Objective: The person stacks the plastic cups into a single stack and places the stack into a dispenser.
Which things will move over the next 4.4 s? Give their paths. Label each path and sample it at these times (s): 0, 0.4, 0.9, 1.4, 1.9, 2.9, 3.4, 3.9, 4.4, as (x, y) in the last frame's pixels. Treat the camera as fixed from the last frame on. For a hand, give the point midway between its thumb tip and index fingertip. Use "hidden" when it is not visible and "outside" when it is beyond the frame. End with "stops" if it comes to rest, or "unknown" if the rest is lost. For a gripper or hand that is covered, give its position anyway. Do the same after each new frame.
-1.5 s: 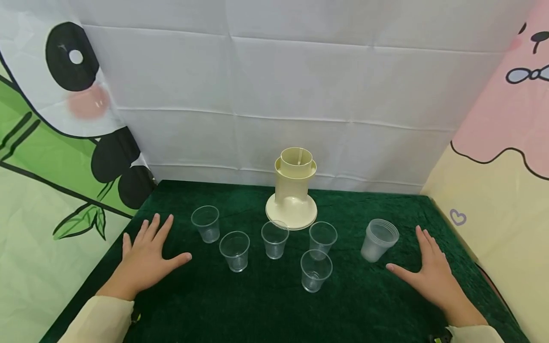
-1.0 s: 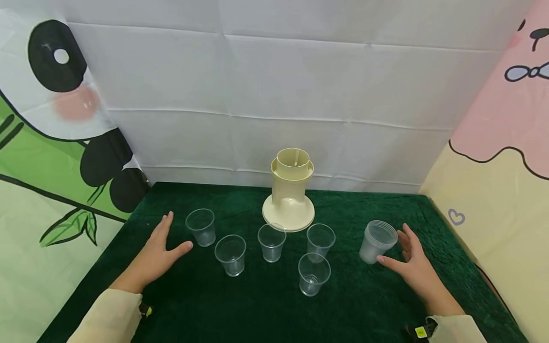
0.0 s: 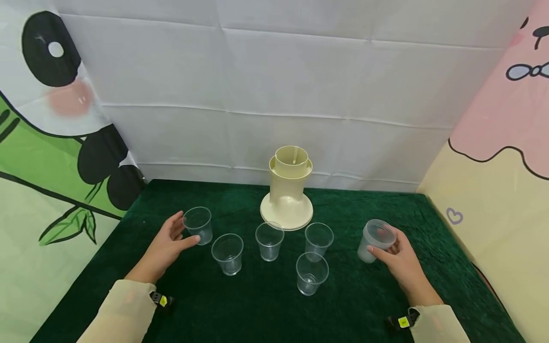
clear plastic cup: (198, 225) (199, 225) (199, 225) (199, 226) (200, 224) (216, 210) (237, 198) (278, 196) (309, 198)
left hand: (184, 223) (186, 222) (191, 221) (191, 220) (192, 218) (208, 204) (231, 192) (271, 191) (302, 194)

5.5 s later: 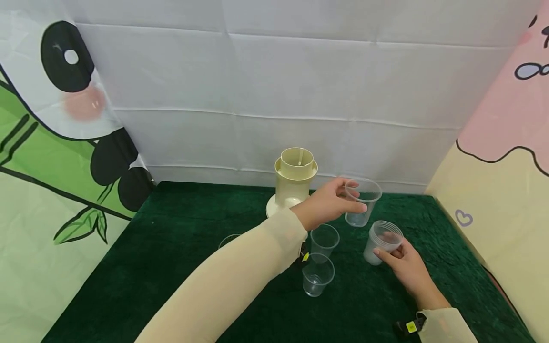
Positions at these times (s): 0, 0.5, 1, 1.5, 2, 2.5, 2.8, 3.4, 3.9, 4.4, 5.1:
clear plastic cup: (361, 201) (381, 204) (392, 207) (395, 215) (396, 220) (397, 219) (393, 221) (388, 229) (387, 236) stops
left hand: (355, 195) (375, 198) (385, 203) (390, 211) (391, 217) (390, 217) (388, 219) (381, 227) (381, 228) (378, 225) (385, 227)

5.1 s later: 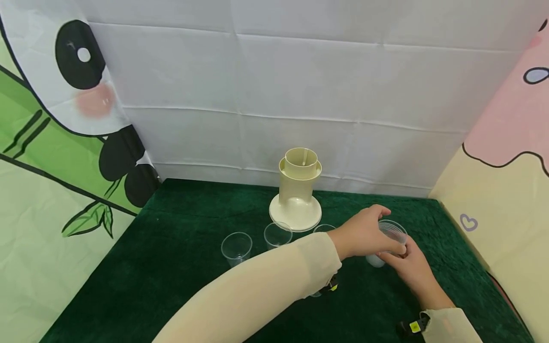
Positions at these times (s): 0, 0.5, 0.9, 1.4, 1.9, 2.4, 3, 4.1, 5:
left hand: (388, 228) (375, 232) (352, 250) (306, 258) (266, 252) (238, 250) (219, 243) (229, 244) (233, 242)

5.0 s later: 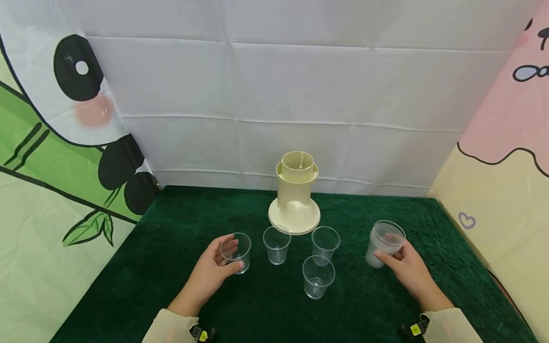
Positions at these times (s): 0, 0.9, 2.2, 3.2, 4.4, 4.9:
clear plastic cup: (237, 252) (235, 242) (314, 227) (354, 224) (385, 216) (400, 217)
left hand: (231, 246) (231, 235) (308, 221) (349, 215) (381, 210) (396, 210)

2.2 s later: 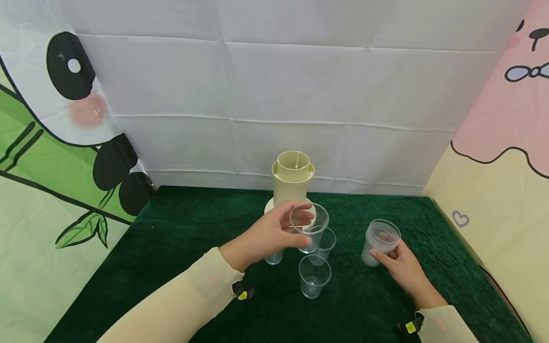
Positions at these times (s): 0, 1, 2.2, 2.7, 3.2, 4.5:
clear plastic cup: (309, 228) (350, 223) (380, 216) (394, 216) (394, 215) (387, 231)
left hand: (303, 221) (345, 215) (376, 210) (391, 209) (390, 209) (379, 227)

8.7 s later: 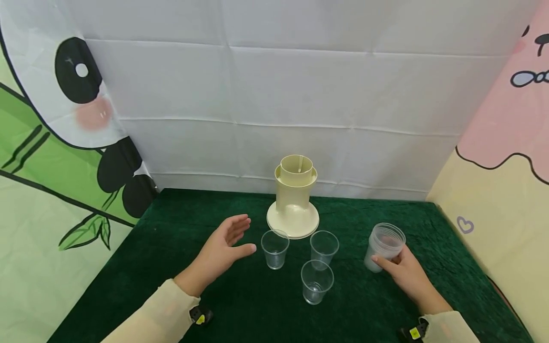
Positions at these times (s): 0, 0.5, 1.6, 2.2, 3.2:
left hand: (246, 229) (245, 233) (265, 241) (266, 240) (268, 237)

